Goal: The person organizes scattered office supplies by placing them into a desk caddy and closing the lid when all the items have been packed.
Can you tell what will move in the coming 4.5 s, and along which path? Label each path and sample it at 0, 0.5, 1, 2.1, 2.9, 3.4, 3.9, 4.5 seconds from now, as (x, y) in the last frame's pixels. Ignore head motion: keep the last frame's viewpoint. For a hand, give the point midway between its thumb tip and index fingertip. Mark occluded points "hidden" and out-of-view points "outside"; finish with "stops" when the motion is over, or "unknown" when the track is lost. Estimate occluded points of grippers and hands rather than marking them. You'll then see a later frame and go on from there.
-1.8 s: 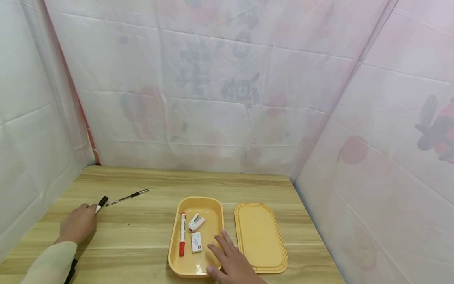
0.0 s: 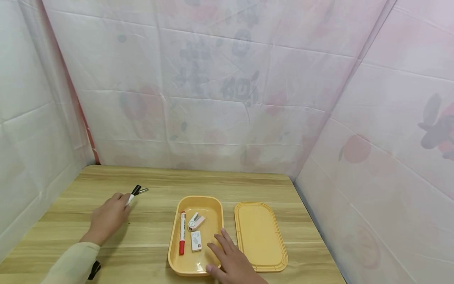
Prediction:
white marker with black cap: (130, 200) (144, 201) (167, 203) (195, 215) (203, 236) (205, 238) (213, 242) (213, 242)
left hand: (130, 202) (146, 201) (170, 204) (199, 217) (210, 232) (212, 244) (210, 241) (211, 230)

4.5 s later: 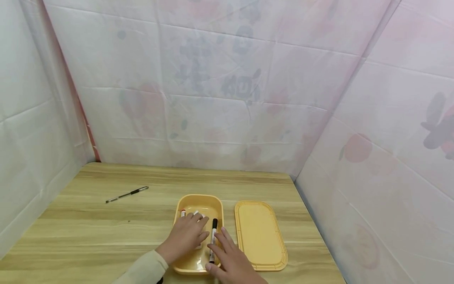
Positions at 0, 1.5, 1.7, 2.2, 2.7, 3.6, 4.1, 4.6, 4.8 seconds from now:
thin black gel pen: (127, 195) (127, 195) (127, 195) (130, 194) (129, 195) (129, 198) (133, 197) (156, 196) (165, 197)
left hand: (211, 229) (160, 197) (148, 197) (134, 197) (130, 201) (128, 203) (133, 201) (158, 200) (167, 201)

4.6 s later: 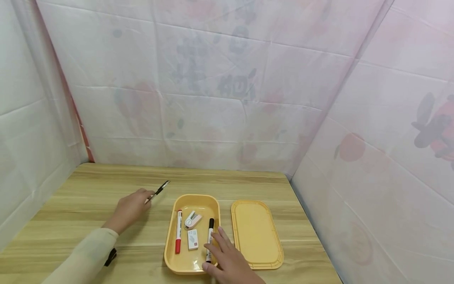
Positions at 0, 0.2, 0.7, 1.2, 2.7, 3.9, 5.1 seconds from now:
thin black gel pen: (152, 196) (161, 197) (179, 204) (189, 209) (206, 237) stops
left hand: (155, 200) (163, 201) (183, 207) (191, 216) (204, 235) (218, 224) (262, 226)
right hand: (208, 258) (207, 258) (207, 258) (208, 257) (207, 258) (214, 247) (269, 229)

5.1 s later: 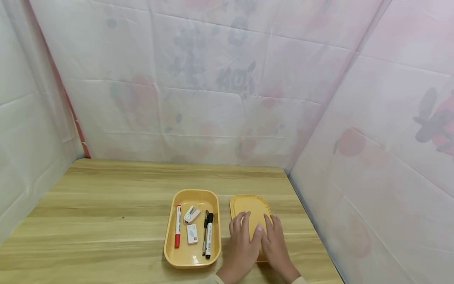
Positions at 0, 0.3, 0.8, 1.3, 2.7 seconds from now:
left hand: (261, 221) (258, 228) (246, 226) (244, 229) (248, 224)

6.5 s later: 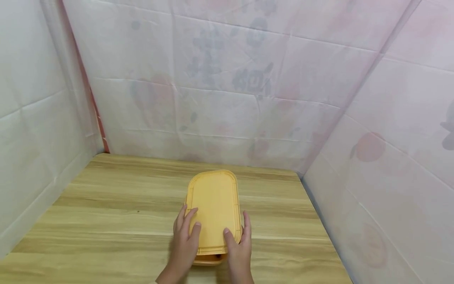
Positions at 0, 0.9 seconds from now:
left hand: (202, 217) (233, 181)

